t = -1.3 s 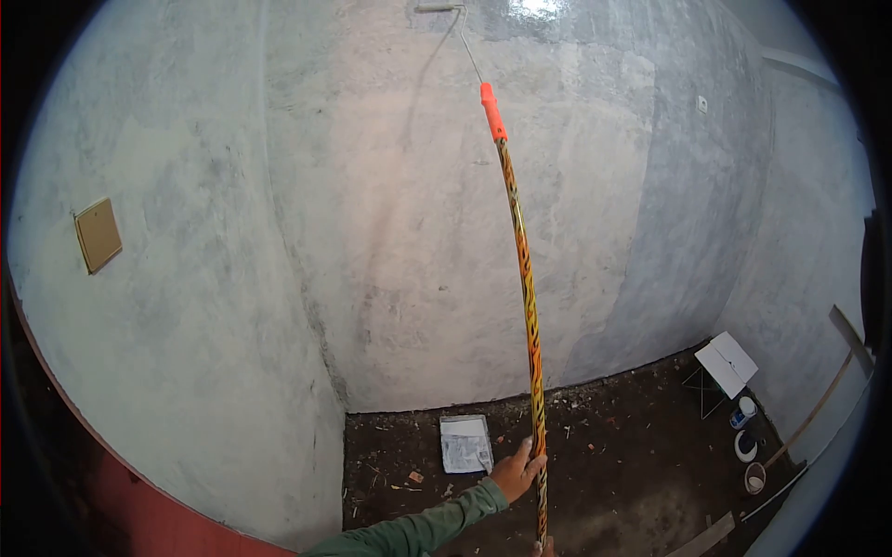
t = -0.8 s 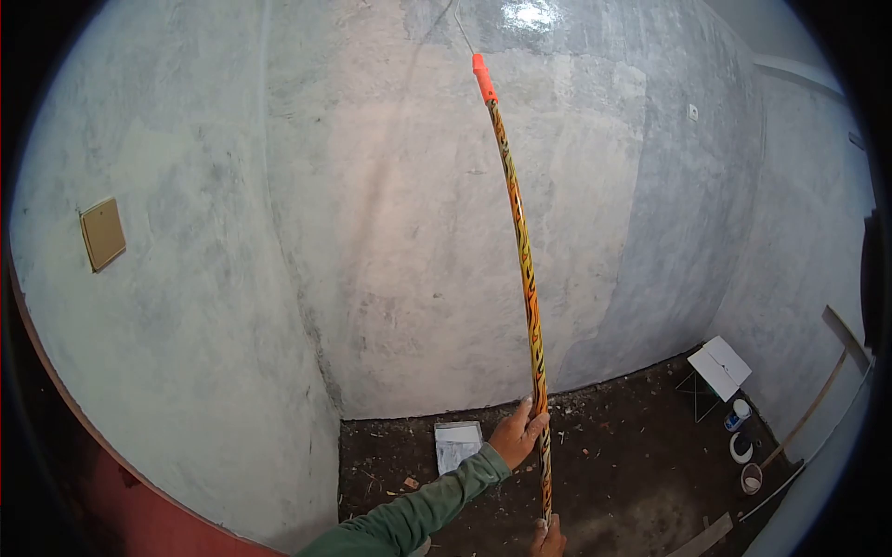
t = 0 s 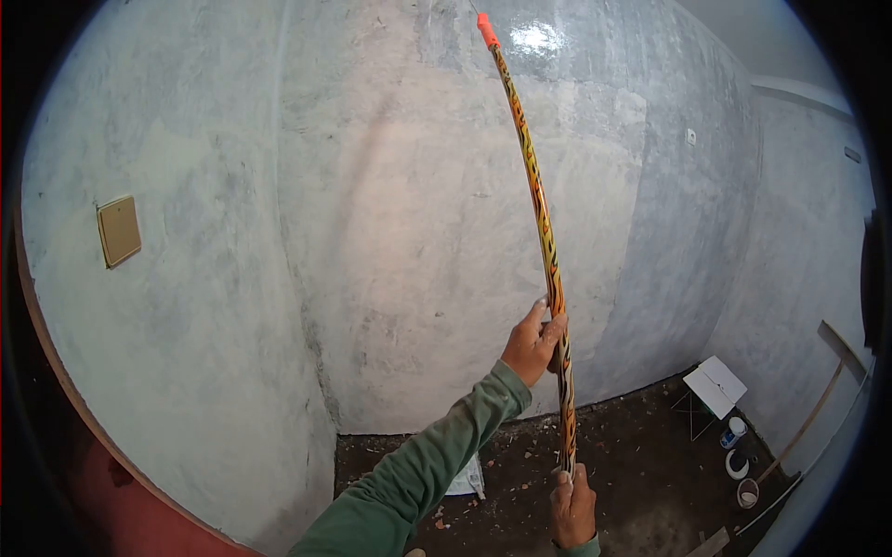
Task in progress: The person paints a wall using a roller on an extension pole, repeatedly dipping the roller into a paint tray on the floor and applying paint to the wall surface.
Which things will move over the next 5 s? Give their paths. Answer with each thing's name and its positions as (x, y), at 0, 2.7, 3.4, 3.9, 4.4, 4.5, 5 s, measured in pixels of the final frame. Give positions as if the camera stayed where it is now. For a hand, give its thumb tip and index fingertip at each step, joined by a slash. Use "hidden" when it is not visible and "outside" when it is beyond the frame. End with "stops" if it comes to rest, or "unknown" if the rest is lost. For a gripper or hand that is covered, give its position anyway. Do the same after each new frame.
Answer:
paint roller on a yellow-orange patterned extension pole: (535, 181) (504, 319) (501, 215) (496, 244) (496, 335) (496, 343) (489, 245)
left hand: (565, 317)/(557, 303) (526, 486)/(519, 469) (527, 375)/(520, 363) (519, 410)/(514, 395) (514, 490)/(502, 476) (515, 492)/(504, 479) (509, 412)/(501, 400)
right hand: (567, 472)/(560, 473) outside (537, 495)/(528, 502) (524, 515)/(515, 514) (517, 550)/(515, 550) (516, 548)/(513, 547) (515, 516)/(513, 506)

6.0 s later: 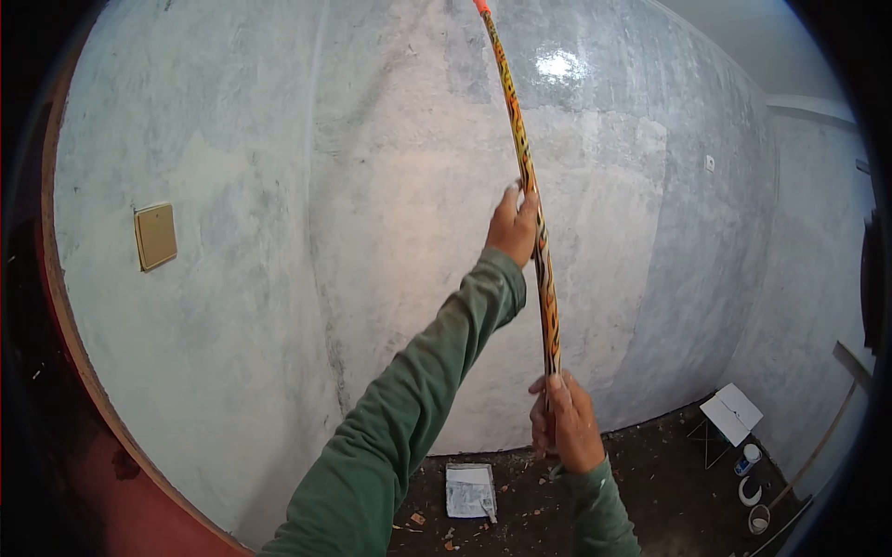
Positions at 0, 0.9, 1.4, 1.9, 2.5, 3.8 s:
paint roller on a yellow-orange patterned extension pole: (521, 139) (508, 224) (516, 310) (518, 275) (519, 218) (496, 77)
left hand: (534, 192)/(526, 187) (519, 348)/(511, 327) (528, 464)/(515, 441) unknown
right hand: (558, 377)/(539, 396) (522, 488)/(520, 489) outside/(530, 555) unknown

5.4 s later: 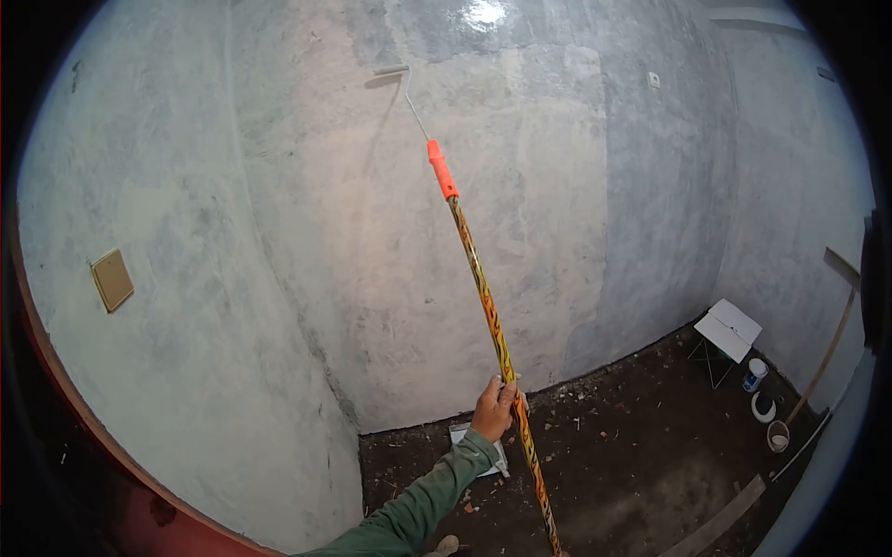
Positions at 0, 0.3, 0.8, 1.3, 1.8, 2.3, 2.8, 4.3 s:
paint roller on a yellow-orange patterned extension pole: (493, 320) (494, 312) (490, 296) (493, 306) (492, 286) (493, 279) (479, 226) (474, 204)
left hand: (513, 381)/(519, 379) (515, 367)/(520, 364) (509, 342)/(515, 340) (511, 351)/(517, 349) (507, 323)/(513, 322) (509, 315)/(514, 317) (489, 247)/(498, 251) (486, 234)/(493, 239)
right hand: outside/(552, 556) (556, 546)/(556, 542) (556, 527)/(556, 522) (556, 528)/(554, 524) (558, 510)/(559, 508) (561, 505)/(561, 504) (546, 461)/(555, 475) (541, 451)/(544, 448)

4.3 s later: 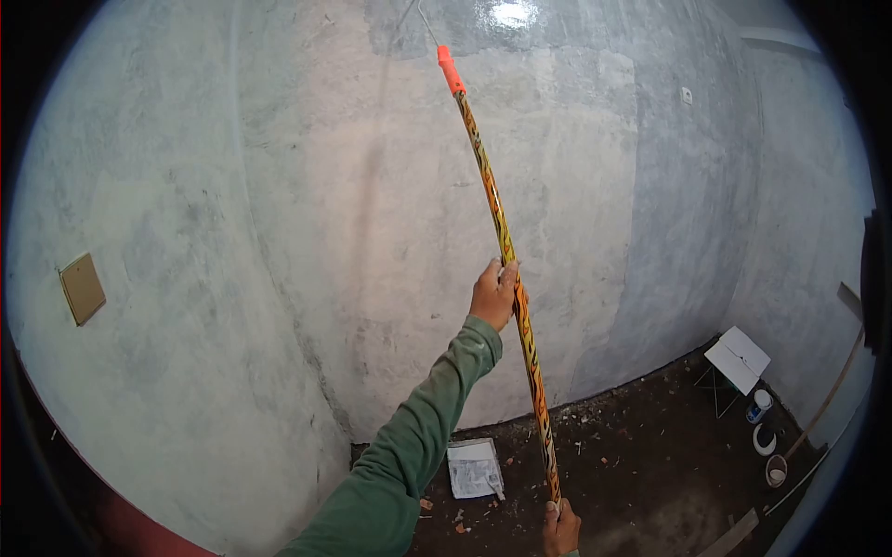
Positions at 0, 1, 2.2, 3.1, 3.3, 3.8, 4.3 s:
paint roller on a yellow-orange patterned extension pole: (500, 223) (486, 154) (482, 351) (469, 332) (458, 316) (453, 348) (422, 261)
left hand: (514, 262)/(520, 267) (492, 156)/(499, 170) (504, 408)/(501, 406) (488, 371)/(494, 370) (478, 364)/(483, 363) (478, 404)/(478, 403) (435, 291)/(438, 297)
right hand: (550, 504)/(553, 498) (549, 444)/(550, 452) outside outside (513, 554)/(516, 550) outside (472, 519)/(471, 528)

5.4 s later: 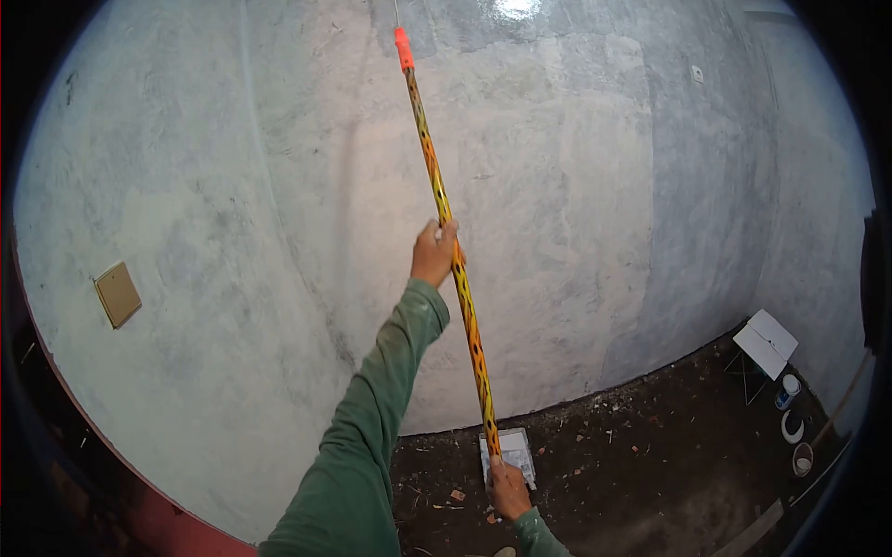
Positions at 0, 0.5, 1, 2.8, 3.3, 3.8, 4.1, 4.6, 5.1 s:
paint roller on a yellow-orange patterned extension pole: (443, 209) (476, 307) (484, 351) hidden hidden (489, 332) (483, 297) (496, 319) (495, 273)
left hand: (457, 221)/(454, 237) (496, 354)/(490, 360) (505, 406)/(499, 411) unknown
right hand: (496, 458)/(493, 481) (516, 526)/(512, 541) (521, 543)/(516, 549) unknown

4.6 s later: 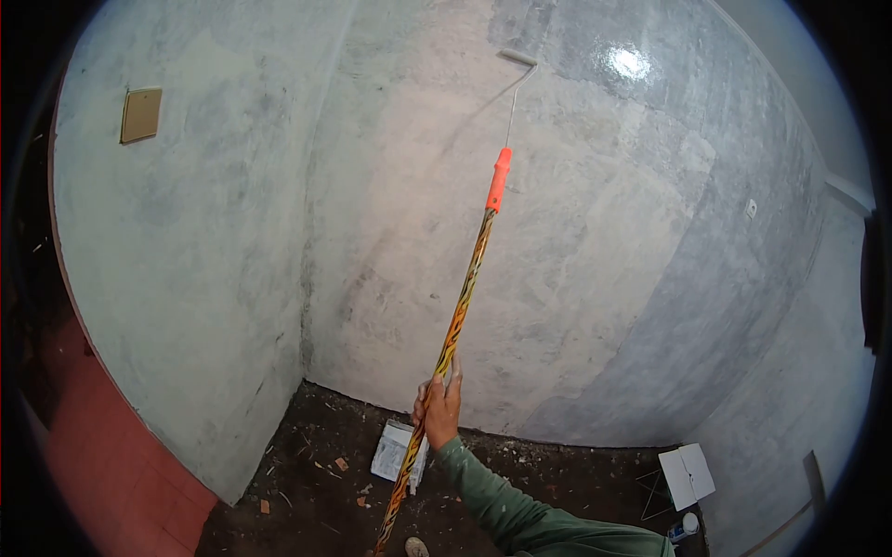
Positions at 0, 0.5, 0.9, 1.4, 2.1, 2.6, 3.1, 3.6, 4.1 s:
paint roller on a yellow-orange patterned extension pole: (459, 317) (480, 272) (519, 188) (551, 130) (472, 280) (452, 310) (494, 201) (509, 122) (484, 175)
left hand: (372, 547)/(385, 546) (398, 518)/(402, 520) (431, 471)/(431, 479) (481, 410)/(481, 421) (402, 526)/(395, 511) (388, 538)/(372, 525) (421, 477)/(422, 488) (434, 417)/(428, 425) (419, 458)/(414, 463)
right hand: (440, 374)/(456, 353) (466, 316)/(485, 293) (514, 207)/(529, 186) (549, 113)/(560, 98) (456, 328)/(475, 300) (429, 369)/(448, 342) (481, 238)/(501, 212) (500, 141)/(517, 122) (475, 193)/(493, 169)

